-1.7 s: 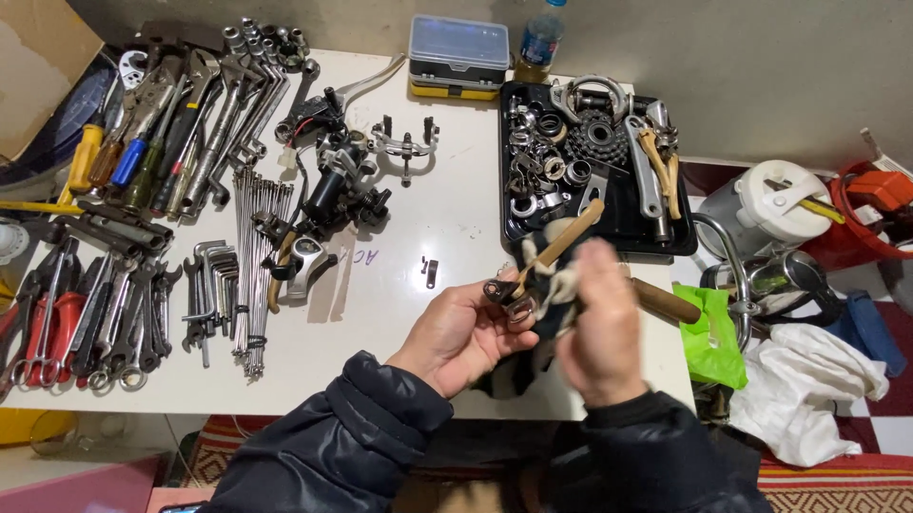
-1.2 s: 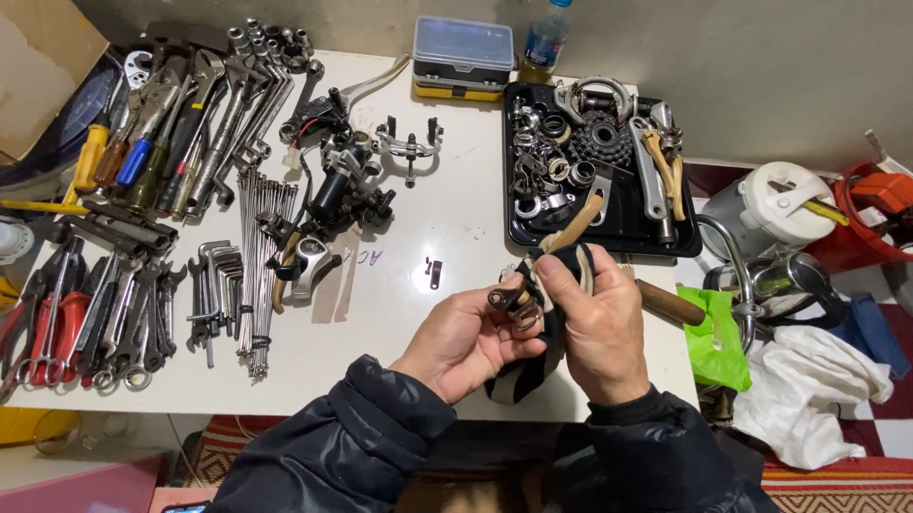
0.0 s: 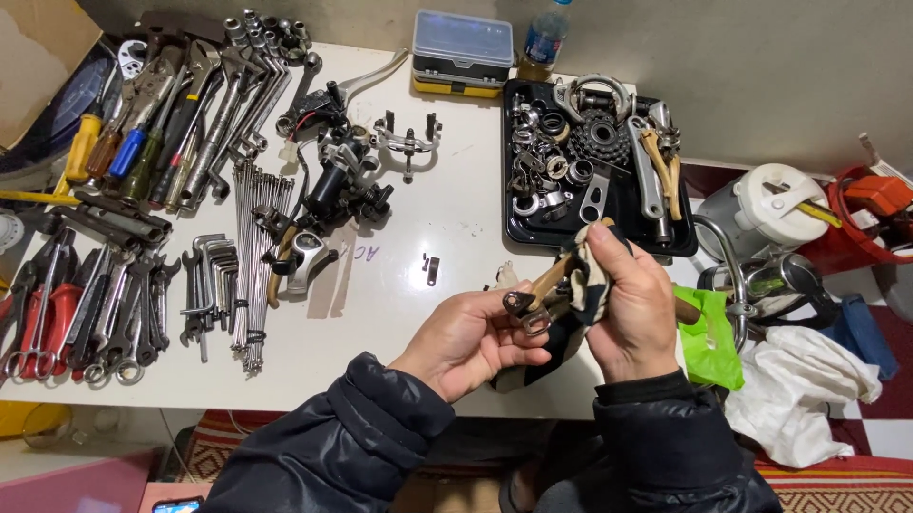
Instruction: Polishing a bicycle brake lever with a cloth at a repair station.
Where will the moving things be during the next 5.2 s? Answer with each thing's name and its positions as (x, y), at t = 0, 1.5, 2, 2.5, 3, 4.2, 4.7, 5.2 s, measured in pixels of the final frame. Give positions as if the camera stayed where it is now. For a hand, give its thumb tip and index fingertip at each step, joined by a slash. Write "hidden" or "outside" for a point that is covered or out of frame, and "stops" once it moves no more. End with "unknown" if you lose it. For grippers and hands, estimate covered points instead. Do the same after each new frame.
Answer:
tan brake lever with metal clamp: (545, 285) (538, 302) (543, 270) (549, 264) (541, 265) (544, 277) (549, 278) (560, 266)
black and cream striped cloth: (571, 306) (569, 333) (568, 324) (554, 325) (554, 320) (555, 325) (568, 320) (548, 329)
left hand: (530, 282)/(545, 308) (515, 289)/(519, 306) (517, 279)/(512, 263) (543, 279)/(531, 275) (542, 281)/(530, 274) (521, 285)/(523, 297) stops
right hand: (591, 227)/(590, 248) (592, 243)/(604, 287) (663, 210)/(616, 249) (562, 244)/(562, 259) (560, 239)/(566, 263) (585, 236)/(587, 258) (603, 229)/(600, 246) (552, 252)/(554, 273)

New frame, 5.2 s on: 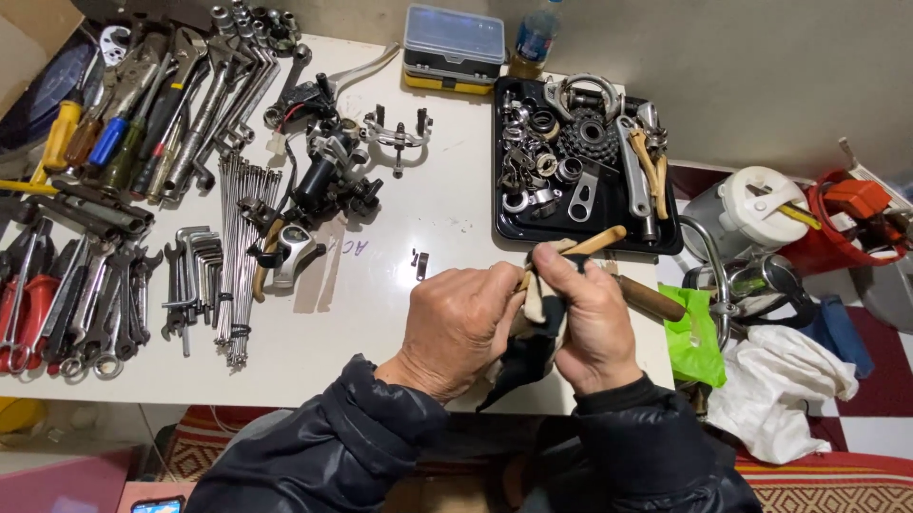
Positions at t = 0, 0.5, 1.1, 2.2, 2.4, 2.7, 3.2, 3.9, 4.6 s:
tan brake lever with metal clamp: (549, 262) (535, 276) (530, 273) (486, 271) (501, 281) (483, 274) (492, 275) (483, 278) (500, 279)
black and cream striped cloth: (536, 325) (559, 309) (559, 315) (516, 308) (525, 325) (516, 327) (533, 343) (520, 341) (519, 336)
left hand: (521, 287)/(515, 289) (517, 285)/(508, 288) (518, 286)/(503, 278) (497, 267)/(495, 265) (513, 282)/(515, 276) (495, 267)/(496, 267) (476, 240)/(486, 250) (469, 240)/(481, 255) (489, 264)/(493, 280)
right hand: (541, 249)/(543, 270) (589, 232)/(586, 252) (579, 238)/(575, 252) (517, 299)/(512, 290) (510, 312)/(514, 309) (519, 307)/(515, 303) (521, 314)/(521, 321) (515, 323)/(509, 326) (498, 301)/(495, 306)

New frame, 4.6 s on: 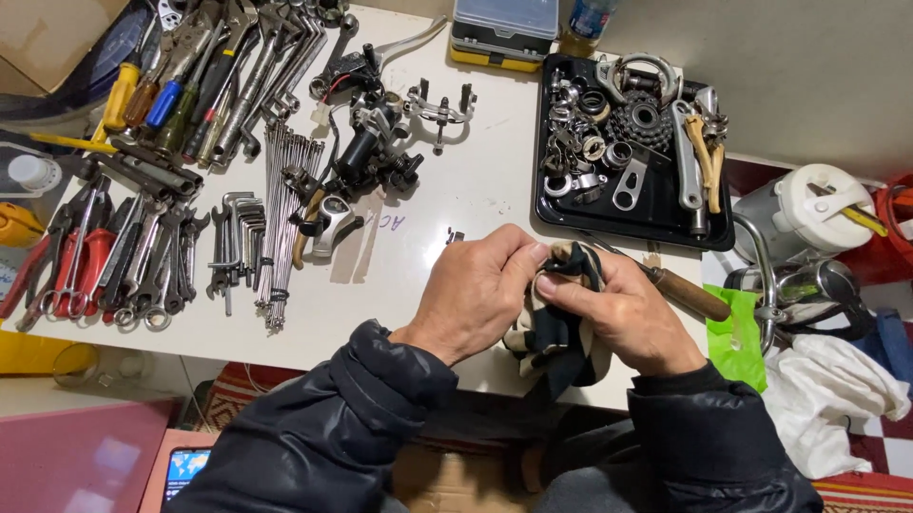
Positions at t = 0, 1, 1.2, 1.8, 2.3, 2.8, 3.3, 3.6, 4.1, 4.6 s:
tan brake lever with metal clamp: (546, 261) (532, 229) (534, 231) (523, 253) (541, 298) (510, 253) (534, 253) (538, 248) (544, 246) (550, 241)
black and cream striped cloth: (561, 321) (551, 306) (548, 308) (581, 283) (581, 278) (526, 290) (545, 301) (547, 297) (556, 290) (559, 290)
left hand: (537, 244)/(538, 262) (493, 191)/(523, 221) (528, 205)/(557, 225) (485, 183)/(537, 237) (539, 220)/(574, 273) (493, 207)/(529, 249) (532, 219)/(539, 271) (531, 222)/(544, 259) (539, 235)/(552, 250) (546, 228)/(563, 247)
right hand: (541, 284)/(537, 288) (547, 259)/(546, 261) (544, 257)/(542, 250) (619, 236)/(607, 221) (592, 225)/(592, 216) (549, 253)/(539, 199) (548, 250)/(549, 233) (556, 244)/(556, 226) (559, 238)/(563, 227) (580, 234)/(587, 230)

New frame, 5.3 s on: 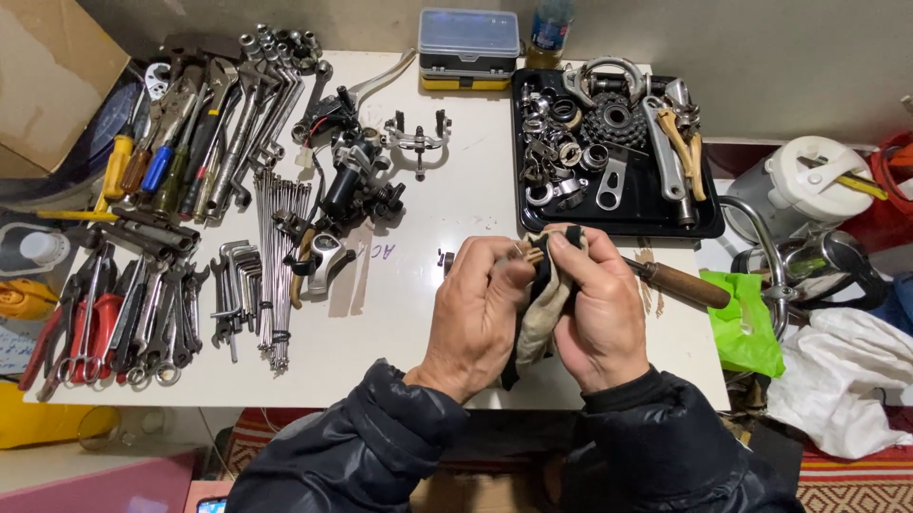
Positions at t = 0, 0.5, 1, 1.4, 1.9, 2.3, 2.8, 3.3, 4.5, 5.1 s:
tan brake lever with metal clamp: (528, 258) (523, 272) (531, 282) (542, 299) (520, 307) (538, 319) (534, 328) (526, 328) (530, 326) (521, 319)
black and cream striped cloth: (542, 302) (556, 303) (555, 313) (573, 321) (549, 301) (561, 295) (552, 307) (549, 303) (552, 296) (555, 310)
left hand: (523, 259)/(524, 261) (552, 295)/(517, 262) (569, 307)/(527, 272) (585, 339)/(543, 252) (540, 335)/(517, 236) (560, 353)/(536, 248) (554, 350)/(529, 249) (539, 346)/(522, 242) (533, 350)/(527, 236) (531, 334)/(518, 242)
right hand: (559, 240)/(554, 229) (576, 245)/(561, 230) (563, 257)/(548, 243) (554, 275)/(560, 256) (546, 289)/(525, 248) (549, 269)/(553, 266) (540, 293)/(521, 271) (535, 297)/(527, 267) (547, 284)/(542, 254) (547, 314)/(538, 255)

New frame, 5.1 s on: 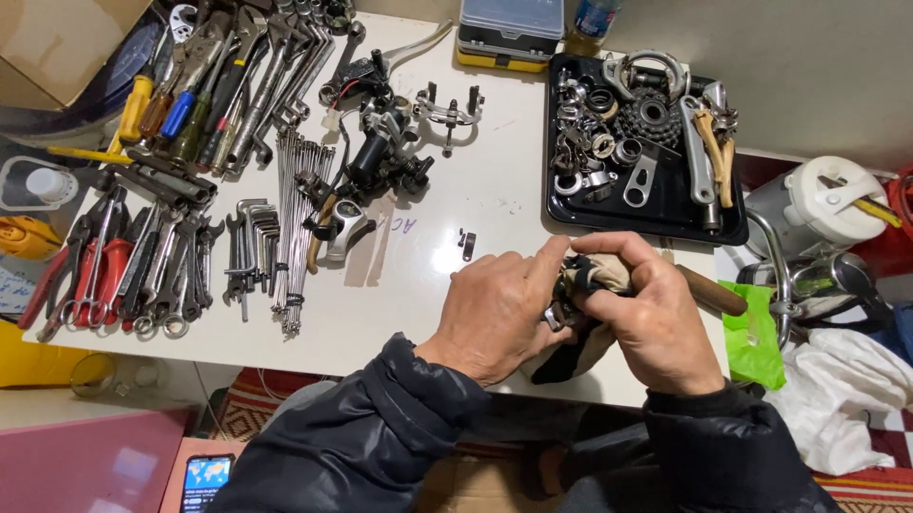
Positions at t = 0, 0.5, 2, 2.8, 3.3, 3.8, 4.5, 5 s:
tan brake lever with metal clamp: (558, 308) (571, 307) (546, 265) (565, 286) (566, 284) (536, 274) (526, 274) (541, 288)
black and cream striped cloth: (591, 302) (600, 300) (586, 293) (603, 278) (611, 279) (573, 281) (569, 270) (570, 278)
left hand: (563, 324)/(566, 228) (576, 338)/(576, 235) (553, 224)/(578, 256) (560, 222)/(600, 270) (559, 225)/(588, 277) (528, 207)/(553, 260) (525, 210)/(557, 251) (535, 222)/(570, 260)
right hand: (582, 305)/(578, 245) (594, 278)/(593, 242) (639, 238)/(618, 212) (628, 246)/(625, 207) (616, 244)/(612, 236) (568, 277)/(575, 252) (558, 273)/(557, 246) (575, 246)/(575, 244)

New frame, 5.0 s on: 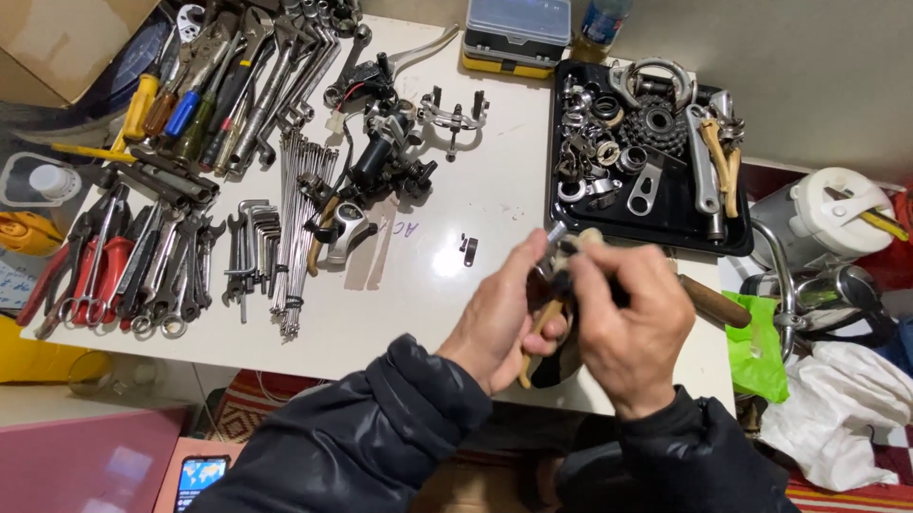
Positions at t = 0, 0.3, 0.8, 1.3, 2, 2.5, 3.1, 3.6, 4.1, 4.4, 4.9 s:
tan brake lever with metal clamp: (546, 296) (543, 295) (546, 292) (549, 292) (549, 304) (544, 295) (549, 285) (571, 286) (569, 291) (573, 294) (579, 288)
black and cream striped cloth: (576, 288) (571, 295) (580, 290) (585, 285) (581, 281) (579, 285) (574, 293) (587, 317) (579, 319) (584, 323) (580, 331)
left hand: (541, 230)/(576, 268) (553, 227)/(576, 275) (547, 222)/(580, 271) (544, 227)/(574, 271) (550, 236)/(585, 274) (539, 226)/(581, 265) (540, 230)/(568, 271) (569, 240)/(592, 273) (569, 249)/(587, 278) (573, 252)/(596, 264) (586, 258)/(596, 256)
right hand: (582, 255)/(582, 253) (577, 268)/(577, 266) (566, 270)/(566, 260) (599, 248)/(617, 231) (579, 271)/(569, 252) (579, 273)/(575, 252) (567, 281)/(566, 267) (596, 259)/(598, 248) (579, 272)/(587, 258) (590, 277)/(593, 273) (587, 287)/(593, 288)

